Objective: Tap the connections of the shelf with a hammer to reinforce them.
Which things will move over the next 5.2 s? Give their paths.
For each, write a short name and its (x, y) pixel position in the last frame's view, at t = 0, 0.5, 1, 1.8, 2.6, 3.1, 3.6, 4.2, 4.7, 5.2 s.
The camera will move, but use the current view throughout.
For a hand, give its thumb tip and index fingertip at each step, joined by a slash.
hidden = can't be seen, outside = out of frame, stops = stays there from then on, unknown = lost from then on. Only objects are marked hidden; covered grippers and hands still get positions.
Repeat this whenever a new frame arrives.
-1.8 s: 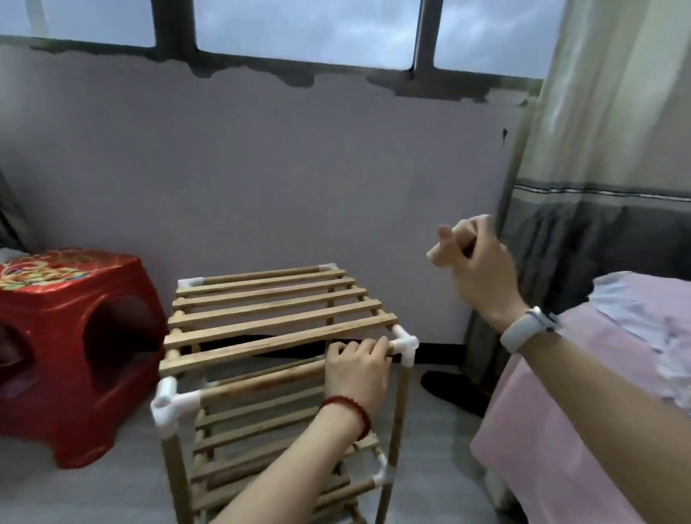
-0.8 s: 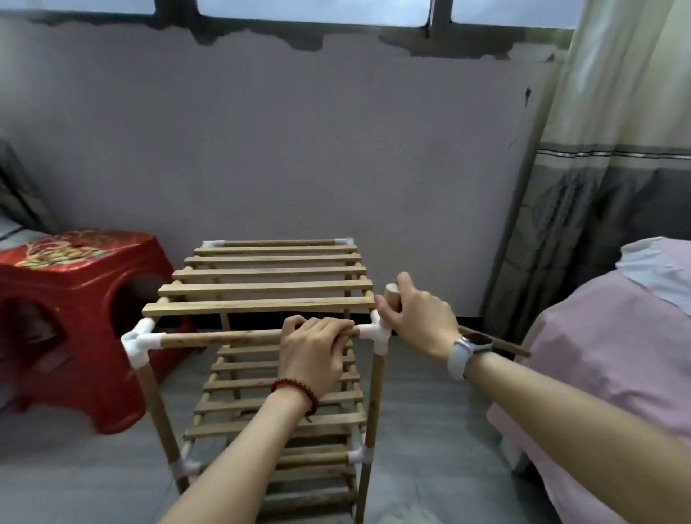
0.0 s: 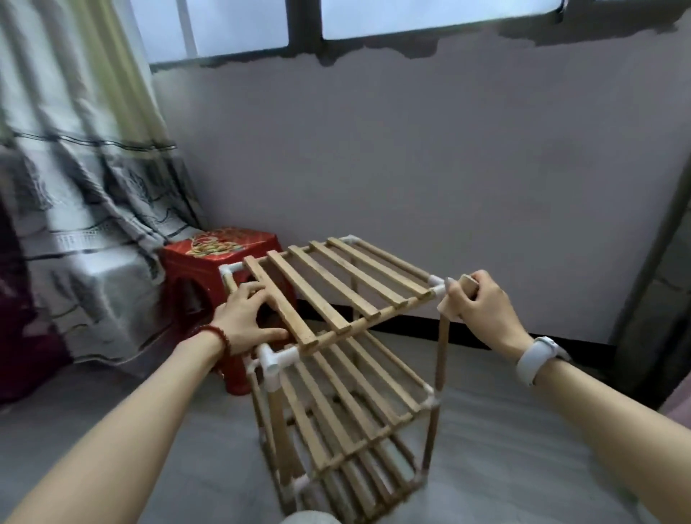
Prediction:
bamboo shelf with white connectors: (345, 373) (307, 378) (306, 372) (271, 388) (225, 403) (212, 385) (177, 388) (137, 403) stops
small wooden mallet: (464, 290) (474, 241) (452, 220) (401, 274) (348, 288) (332, 253) (316, 314) (301, 361) (335, 384) (324, 376)
left hand: (286, 331)/(277, 311) (382, 295)/(380, 283) (386, 309)/(385, 281) (277, 313)/(262, 353) (293, 314)/(275, 284) (275, 332)/(264, 311) (217, 310)/(205, 288) (238, 402)/(240, 370) (300, 401)/(292, 387) (314, 410)/(296, 396)
right hand: (445, 277)/(458, 290) (403, 216)/(430, 224) (427, 212)/(438, 219) (389, 261)/(403, 269) (320, 280)/(338, 283) (306, 241)/(326, 245) (284, 291)/(291, 290) (306, 341)/(312, 334) (350, 366)/(353, 385) (339, 376)/(344, 373)

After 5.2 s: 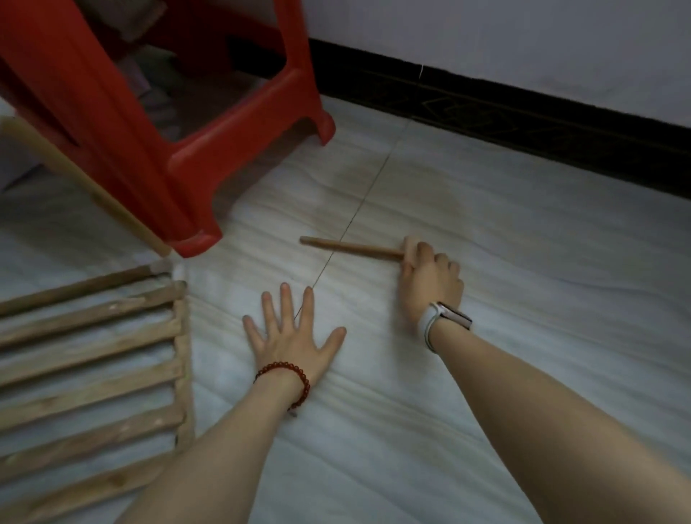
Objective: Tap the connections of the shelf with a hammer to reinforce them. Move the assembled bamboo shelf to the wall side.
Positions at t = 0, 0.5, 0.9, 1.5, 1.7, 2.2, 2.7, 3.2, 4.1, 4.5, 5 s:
bamboo shelf with white connectors: (92, 362) (92, 362) (92, 362) outside outside outside outside outside hidden hidden hidden
left hand: (342, 325)/(306, 283) (322, 335)/(310, 318) outside outside unknown
right hand: (408, 256)/(418, 246) (420, 335)/(419, 323) outside/(301, 519) outside unknown

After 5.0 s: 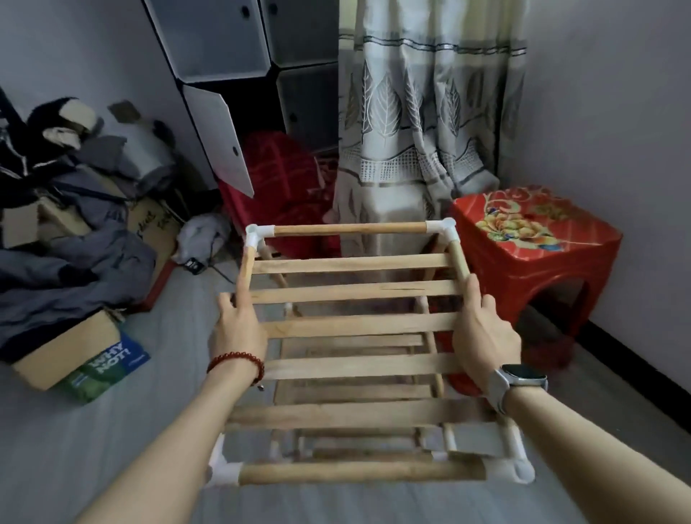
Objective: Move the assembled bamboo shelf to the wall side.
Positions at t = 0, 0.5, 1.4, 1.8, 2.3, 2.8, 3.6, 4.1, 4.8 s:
bamboo shelf with white connectors: (362, 351) (341, 380) hidden hidden hidden hidden hidden hidden hidden
left hand: (240, 321)/(243, 260) (168, 346)/(158, 286) unknown
right hand: (471, 316)/(474, 271) (507, 304)/(502, 271) unknown

